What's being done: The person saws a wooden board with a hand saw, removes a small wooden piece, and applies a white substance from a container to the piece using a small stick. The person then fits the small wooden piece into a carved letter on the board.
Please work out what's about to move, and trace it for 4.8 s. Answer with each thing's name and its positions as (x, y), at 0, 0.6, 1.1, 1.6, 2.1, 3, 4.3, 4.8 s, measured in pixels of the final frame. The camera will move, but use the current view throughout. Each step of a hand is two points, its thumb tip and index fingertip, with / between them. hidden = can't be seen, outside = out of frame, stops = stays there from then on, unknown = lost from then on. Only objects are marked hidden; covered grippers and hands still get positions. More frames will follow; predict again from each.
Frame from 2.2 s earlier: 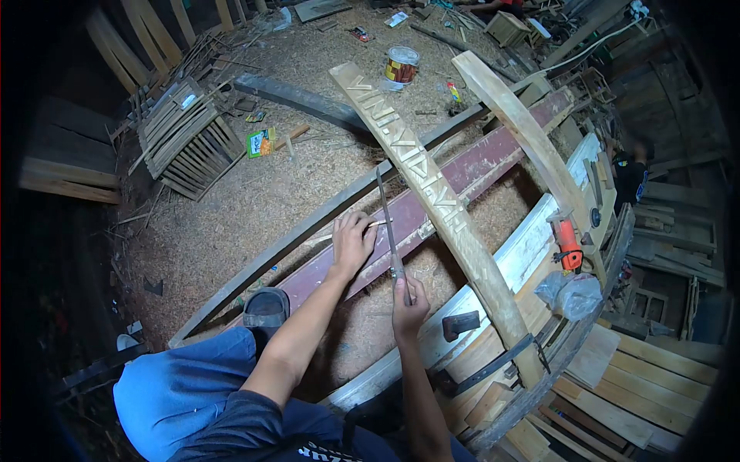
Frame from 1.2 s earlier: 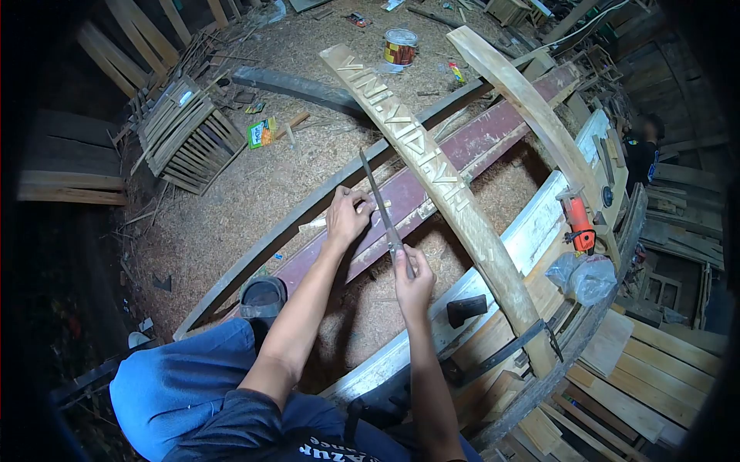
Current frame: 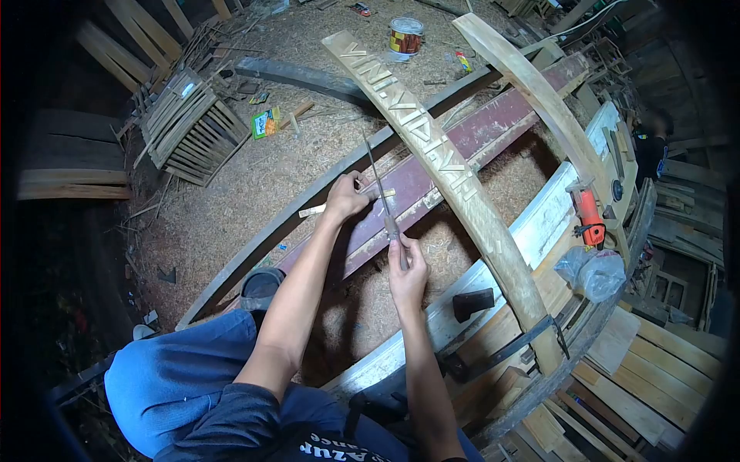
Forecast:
left hand: (374, 194)/(361, 184) (375, 196)/(361, 182) (374, 194)/(359, 182) (376, 195)/(359, 182) (377, 195)/(359, 182) (375, 200)/(371, 194) stops
right hand: (394, 240)/(398, 235) (386, 247)/(390, 243) (386, 244)/(389, 239) (388, 251)/(393, 245) (389, 253)/(394, 248) (385, 248)/(392, 243) (388, 258)/(394, 252) (387, 251)/(394, 243)

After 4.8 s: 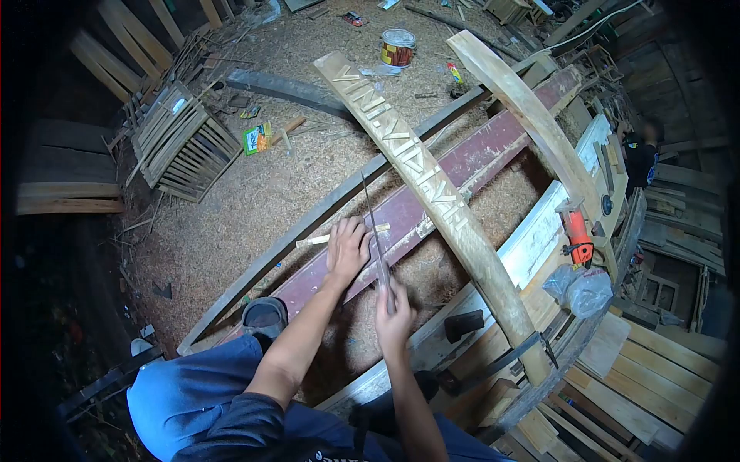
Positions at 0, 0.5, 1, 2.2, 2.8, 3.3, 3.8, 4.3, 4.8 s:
hand saw: (378, 248) (380, 255) (375, 247) (374, 225) (379, 234) (381, 245) (375, 228) (388, 255) (377, 236)
right hand: (383, 284)/(389, 276) (388, 293)/(393, 286) (385, 289)/(390, 283) (386, 258)/(391, 251) (392, 268)/(397, 261) (392, 282)/(397, 275) (387, 262)/(393, 257) (403, 288)/(407, 282) (389, 274)/(394, 266)

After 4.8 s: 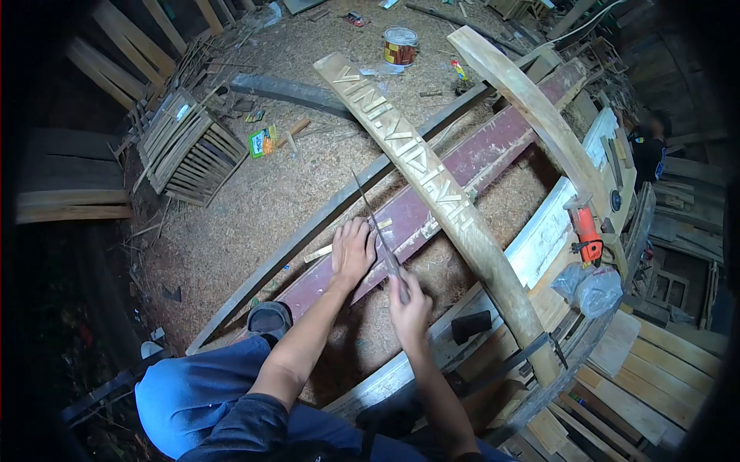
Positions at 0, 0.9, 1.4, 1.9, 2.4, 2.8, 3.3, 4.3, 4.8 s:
hand saw: (380, 238) (392, 256) (384, 237) (394, 259) (385, 243) (451, 259) (555, 288) hidden hidden
thin wooden strip: (348, 241) (348, 241) (347, 241) (348, 240) (349, 242) (348, 243) (434, 273) (478, 298) (422, 281)
left hand: (373, 231)/(368, 227) (373, 229)/(365, 227) (374, 228)/(367, 224) (372, 228)/(365, 226) (375, 231)/(366, 228) (375, 229)/(370, 224) (455, 270)/(456, 261) (535, 339)/(516, 308) (503, 330)/(517, 313)
right hand: (393, 276)/(399, 268) (406, 292)/(410, 284) (396, 276)/(401, 268) (405, 297)/(410, 292) (398, 284)/(402, 277) (439, 289)/(450, 280) (521, 295)/(531, 292) (570, 345)/(581, 325) (538, 333)/(553, 314)

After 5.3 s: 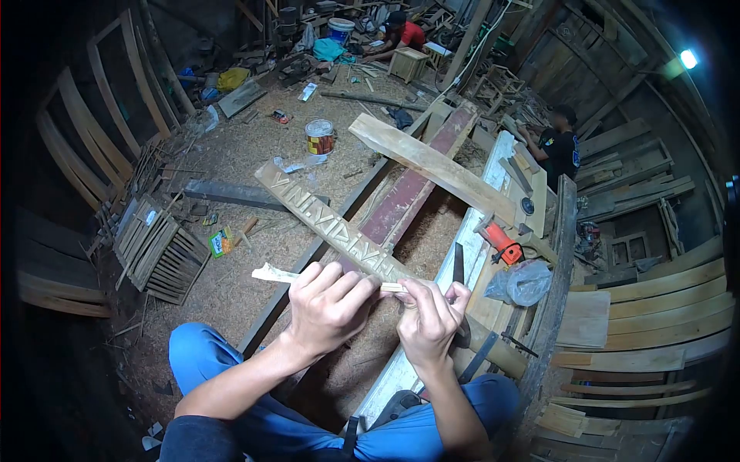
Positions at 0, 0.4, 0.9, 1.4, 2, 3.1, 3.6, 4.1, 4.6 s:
thin wooden strip: (332, 282) (329, 274) (337, 286) (344, 290) (328, 285) (320, 267) (365, 283) (304, 211) (330, 236)
left hand: (379, 289)/(371, 282) (375, 284)/(359, 275) (378, 303)/(369, 283) (386, 303)/(368, 292) (371, 313)/(358, 293) (362, 272)/(354, 257) (377, 284)/(371, 278) (307, 215)/(314, 212) (330, 239)/(334, 236)
right hand: (407, 286)/(403, 279) (397, 278)/(399, 270) (410, 284)/(400, 309) (419, 283)/(402, 307) (397, 298)/(391, 322) (410, 268)/(411, 254) (398, 281)/(403, 273) (388, 285)/(394, 276) (437, 265)/(440, 260)

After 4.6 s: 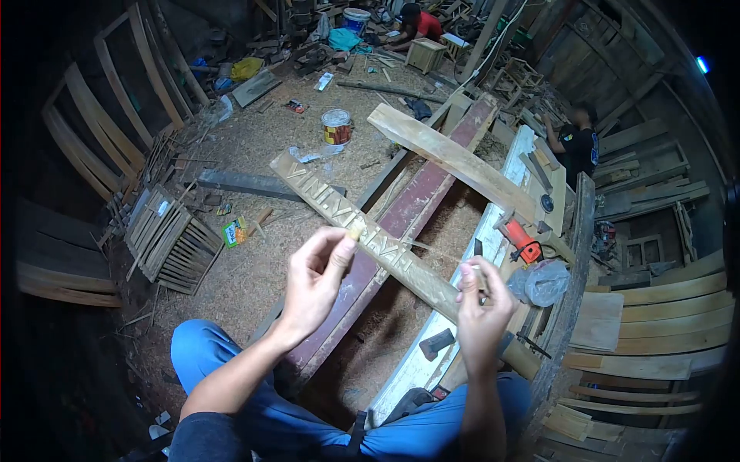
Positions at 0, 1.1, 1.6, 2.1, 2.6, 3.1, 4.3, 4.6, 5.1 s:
thin wooden strip: (351, 234) (371, 293) (370, 278) (374, 274) (374, 284) (347, 294) (340, 286) stops
small wooden piece: hidden (413, 291) (401, 292) (413, 281) (482, 296) (437, 306) (414, 259) stops
left hand: (353, 239)/(356, 234) (390, 302)/(402, 277) (392, 282)/(389, 260) (402, 277)/(403, 267) (409, 293)/(409, 279) (370, 302)/(374, 295) (400, 277)/(405, 265) (400, 280)/(409, 263) (400, 295)/(408, 280)
right hand: (463, 266)/(466, 261) (413, 300)/(417, 289) (398, 301)/(404, 271) (416, 293)/(422, 272) (490, 301)/(493, 289) (442, 312)/(444, 305) (419, 262)/(422, 256) (421, 264)/(425, 254) (440, 298)/(444, 291)

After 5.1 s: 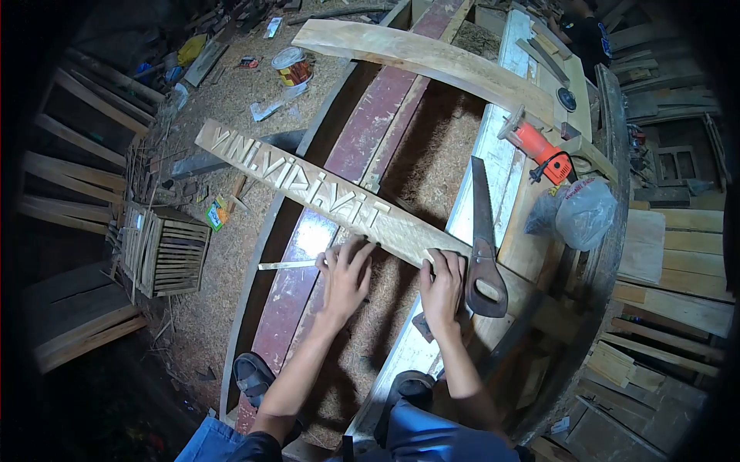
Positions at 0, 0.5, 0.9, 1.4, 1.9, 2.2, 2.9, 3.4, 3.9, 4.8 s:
left hand: (368, 263)/(373, 241) (359, 261)/(360, 236) (361, 253)/(357, 229) (361, 242)/(355, 223) (375, 241)/(357, 223) (373, 241)/(359, 226) (374, 238)/(359, 226) (373, 240)/(359, 226) (374, 239)/(359, 223) (369, 238)/(360, 219)
right hand: (427, 259)/(433, 247) (374, 242)/(381, 231) (373, 236)/(382, 225) (371, 230)/(391, 192) (373, 216)/(382, 190) (372, 216)/(382, 193) (388, 212)/(387, 190) stops

